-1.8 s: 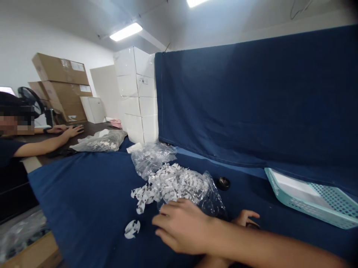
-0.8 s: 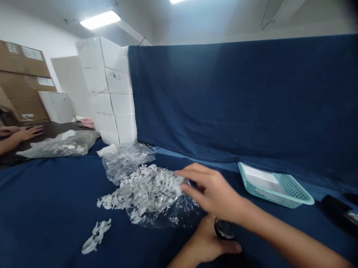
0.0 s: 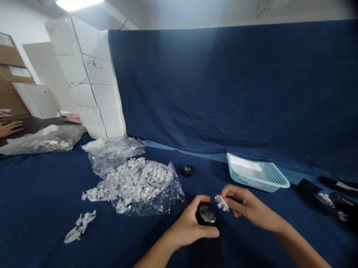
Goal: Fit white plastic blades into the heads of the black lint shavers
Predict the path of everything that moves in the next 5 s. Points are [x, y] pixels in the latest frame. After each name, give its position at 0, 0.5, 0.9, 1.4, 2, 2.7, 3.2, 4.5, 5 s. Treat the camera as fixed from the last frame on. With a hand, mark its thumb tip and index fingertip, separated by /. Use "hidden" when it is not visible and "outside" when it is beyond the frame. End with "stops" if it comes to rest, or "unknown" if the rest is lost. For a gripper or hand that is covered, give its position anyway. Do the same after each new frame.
black lint shaver body: [209, 243] [211, 246] [211, 243] [210, 241] [215, 249] [215, 247] [208, 230] [215, 242] [210, 237]
white plastic blade: [222, 203] [211, 211] [210, 210] [212, 209] [215, 216] [214, 215] [224, 200] [214, 210] [196, 188]
left hand: [219, 236]/[211, 201] [216, 225]/[212, 204] [211, 219]/[210, 199] [211, 219]/[212, 200] [214, 225]/[216, 205] [217, 228]/[213, 205] [213, 226]/[208, 201] [214, 221]/[213, 203] [194, 193]/[194, 183]
right hand: [222, 199]/[221, 202] [212, 206]/[213, 212] [215, 208]/[210, 208] [215, 209]/[213, 191] [219, 215]/[215, 213] [218, 217]/[213, 195] [227, 202]/[225, 178] [215, 211]/[212, 205] [211, 208]/[207, 196]

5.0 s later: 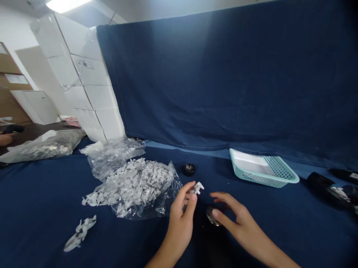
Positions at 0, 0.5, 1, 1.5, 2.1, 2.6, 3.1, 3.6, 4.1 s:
black lint shaver body: [214, 242] [209, 249] [202, 233] [205, 237] [205, 231] [201, 229] [201, 231] [192, 224] [194, 224]
white plastic blade: [197, 188] [187, 200] stops
round metal mesh shaver cap: [214, 216] [210, 221] [216, 208] [216, 211] [215, 206] [210, 203] [206, 200] [202, 197] [206, 198]
left hand: [195, 195]/[195, 184] [194, 196]/[198, 190] [195, 193]/[216, 215] [198, 197]/[214, 213] [196, 197]/[210, 208] [191, 195]/[204, 207] [188, 196]/[211, 226] [184, 189]/[201, 204] [188, 191]/[202, 207]
right hand: [214, 210]/[209, 197] [210, 237]/[207, 201] [214, 220]/[211, 192] [215, 221]/[208, 198] [212, 211]/[209, 195] [204, 196]/[204, 204] [203, 198]/[202, 202] [202, 207]/[196, 184] [206, 211]/[198, 188]

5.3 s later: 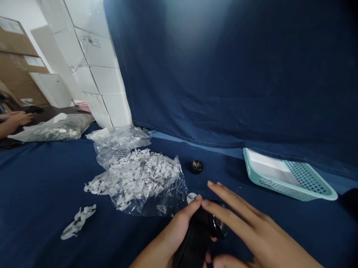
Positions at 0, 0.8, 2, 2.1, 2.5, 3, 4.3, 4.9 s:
round metal mesh shaver cap: [220, 223] hidden [236, 227] stops
white plastic blade: hidden [216, 221] [197, 210] [197, 209] [198, 211] [201, 217] [205, 218] [207, 223]
left hand: [200, 193]/[216, 216] [203, 203]/[220, 228] unknown
right hand: [218, 250]/[203, 206] [237, 260]/[222, 247] [206, 217]/[200, 201] [207, 216]/[201, 200] [211, 216]/[199, 202] [206, 212]/[202, 187] [212, 221]/[208, 183] [209, 212]/[203, 198]

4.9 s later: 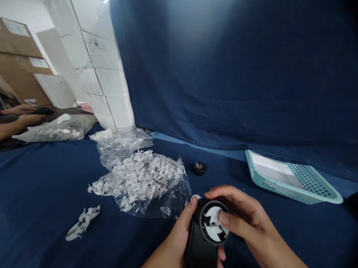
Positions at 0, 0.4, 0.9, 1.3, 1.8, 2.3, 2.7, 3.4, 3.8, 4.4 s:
white plastic blade: [215, 224] [217, 225] [219, 225] [217, 221] [219, 223] [223, 226] [221, 225] [224, 227] stops
left hand: [191, 198]/[226, 238] [192, 198]/[223, 242] [192, 198]/[223, 242] [192, 195]/[222, 234] [196, 195]/[222, 233] [195, 198]/[224, 237] [194, 197]/[227, 235] [195, 198]/[225, 245] [198, 198]/[229, 238] [196, 198]/[227, 241]
right hand: [218, 214]/[210, 199] [216, 216]/[211, 198] [220, 214]/[212, 199] [225, 214]/[213, 190] [219, 230]/[210, 191] [226, 213]/[213, 187] [226, 232]/[209, 191] [228, 212]/[210, 187] [237, 228]/[213, 190] [237, 238]/[211, 198]

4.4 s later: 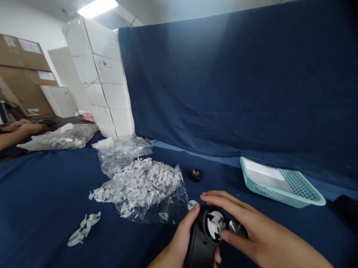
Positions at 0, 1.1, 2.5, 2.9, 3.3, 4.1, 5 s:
black lint shaver body: [204, 243] [207, 241] [205, 244] [205, 243] [205, 241] [203, 244] [203, 250]
white plastic blade: [216, 225] [219, 232] [217, 228] [217, 229] [215, 227] [214, 225] [216, 231]
left hand: [193, 203]/[221, 242] [200, 205]/[222, 226] [197, 203]/[226, 238] [196, 204]/[220, 236] [194, 204]/[222, 238] [193, 204]/[222, 242] [195, 205]/[222, 245]
right hand: [227, 234]/[204, 199] [222, 230]/[205, 192] [218, 224]/[202, 193] [225, 223]/[208, 190] [225, 226]/[206, 189] [219, 235]/[203, 196] [223, 239]/[204, 198]

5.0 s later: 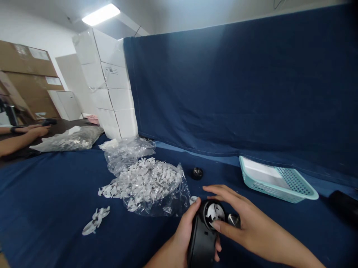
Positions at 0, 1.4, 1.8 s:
left hand: [196, 199]/[221, 232] [195, 200]/[222, 239] [194, 199]/[222, 236]
right hand: [220, 222]/[204, 189] [218, 207]/[204, 189] [219, 207]/[203, 193]

